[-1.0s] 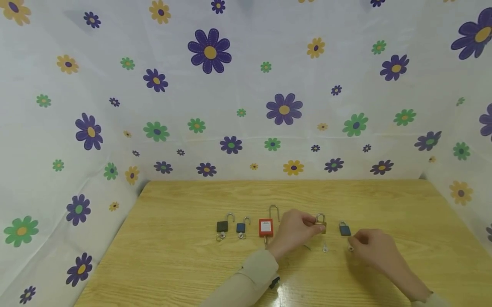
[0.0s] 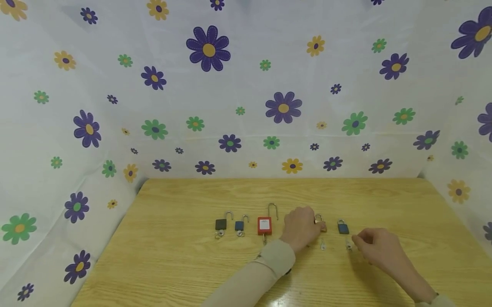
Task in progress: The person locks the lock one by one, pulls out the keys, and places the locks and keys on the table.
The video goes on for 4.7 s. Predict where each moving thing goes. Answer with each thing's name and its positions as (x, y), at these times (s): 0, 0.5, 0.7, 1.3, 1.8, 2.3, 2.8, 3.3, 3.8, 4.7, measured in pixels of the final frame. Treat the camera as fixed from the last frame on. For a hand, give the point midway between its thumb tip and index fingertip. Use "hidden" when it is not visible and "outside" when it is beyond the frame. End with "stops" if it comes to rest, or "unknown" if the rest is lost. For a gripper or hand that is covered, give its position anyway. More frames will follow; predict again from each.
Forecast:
silver padlock: hidden hidden hidden (296, 224) (298, 224) (297, 224) (300, 220) (304, 218) (309, 222) (316, 228)
left hand: (307, 222) (302, 219) (290, 216) (287, 224) (286, 223) (286, 224) (291, 218) (296, 215) (301, 221) (307, 230)
right hand: (339, 235) (337, 236) (336, 236) (336, 238) (336, 240) (334, 240) (334, 241) (332, 241) (323, 221) (310, 214)

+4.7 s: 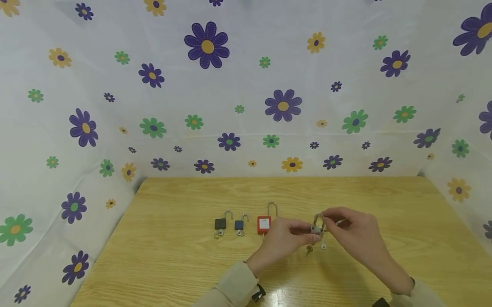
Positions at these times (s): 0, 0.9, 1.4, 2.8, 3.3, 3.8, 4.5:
silver padlock: (316, 228) (316, 229) (306, 220) (307, 222) (306, 223) (306, 224) (293, 216)
left hand: (307, 230) (306, 228) (299, 217) (297, 217) (297, 218) (298, 219) (286, 212)
right hand: (310, 214) (307, 218) (307, 223) (297, 231) (296, 234) (296, 235) (296, 242)

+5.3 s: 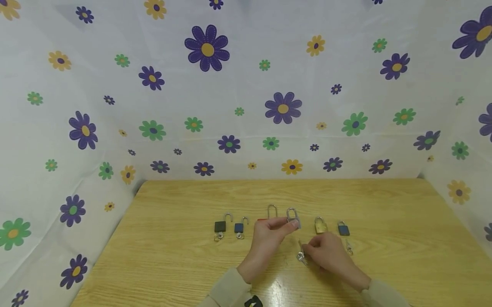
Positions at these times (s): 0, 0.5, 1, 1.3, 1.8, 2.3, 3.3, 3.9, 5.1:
silver padlock: (293, 221) (292, 222) (294, 223) (297, 225) (301, 224) (302, 226) stops
red padlock: (264, 219) (264, 219) (264, 219) (264, 219) (264, 219) (264, 219) (264, 219) (270, 232) (272, 225)
left hand: (285, 216) (285, 217) (286, 219) (289, 221) (292, 226) (288, 224) (282, 224) (260, 222) (263, 223)
right hand: (293, 244) (296, 243) (294, 244) (305, 237) (317, 236) (319, 237) (318, 241) (318, 242) (319, 247)

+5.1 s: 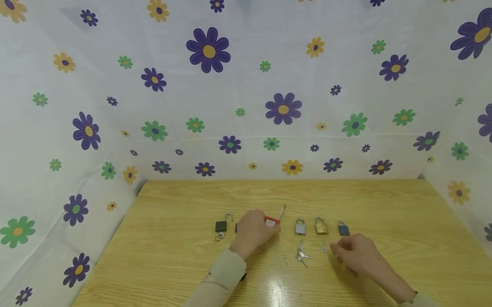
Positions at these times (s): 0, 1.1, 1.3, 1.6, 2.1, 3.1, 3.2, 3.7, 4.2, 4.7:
red padlock: (271, 222) (281, 226) (283, 227) (287, 229) (289, 231) (285, 234) (285, 234) (283, 231) (279, 224) (275, 213)
keys for the red padlock: hidden (279, 238) (281, 240) (284, 242) (285, 246) (284, 249) (283, 249) (281, 247) (279, 240) (279, 228)
left hand: (264, 223) (274, 219) (276, 220) (279, 222) (281, 224) (278, 225) (277, 226) (276, 224) (272, 216) (267, 206)
right hand: (320, 247) (306, 225) (300, 215) (292, 199) (285, 198) (280, 201) (280, 201) (276, 206) (280, 205) (275, 218)

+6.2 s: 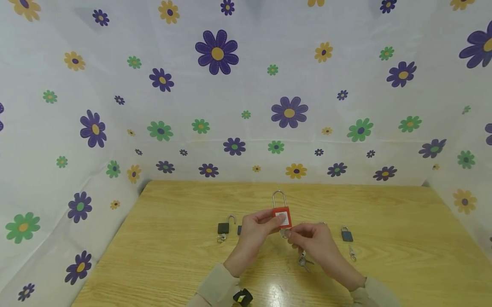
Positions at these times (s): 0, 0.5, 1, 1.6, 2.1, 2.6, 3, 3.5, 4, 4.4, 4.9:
red padlock: (282, 217) (283, 219) (282, 220) (284, 219) (284, 220) (286, 220) (266, 204) (271, 208) (269, 210) (270, 213) (270, 214)
keys for the red padlock: (285, 234) (286, 236) (284, 236) (285, 238) (287, 239) (288, 239) (288, 249) (287, 245) (277, 252) stops
left hand: (272, 209) (274, 210) (273, 210) (275, 209) (276, 211) (276, 210) (260, 198) (261, 201) (260, 202) (261, 205) (261, 206)
right hand: (276, 228) (278, 231) (276, 232) (274, 230) (275, 234) (277, 235) (278, 244) (276, 241) (267, 251) stops

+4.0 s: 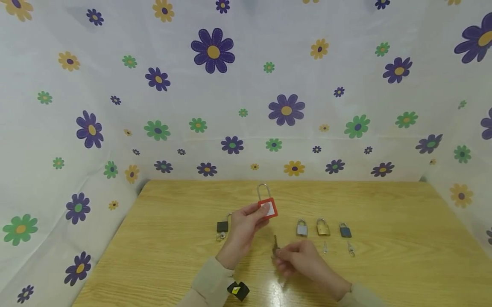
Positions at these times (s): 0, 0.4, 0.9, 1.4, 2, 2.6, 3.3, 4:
red padlock: (268, 208) (268, 210) (269, 212) (269, 213) (275, 222) (274, 225) stops
left hand: (258, 200) (260, 203) (260, 204) (260, 205) (266, 214) (265, 222) (262, 223) (236, 225)
right hand: (266, 248) (264, 249) (265, 249) (265, 249) (288, 225) (300, 223) stops

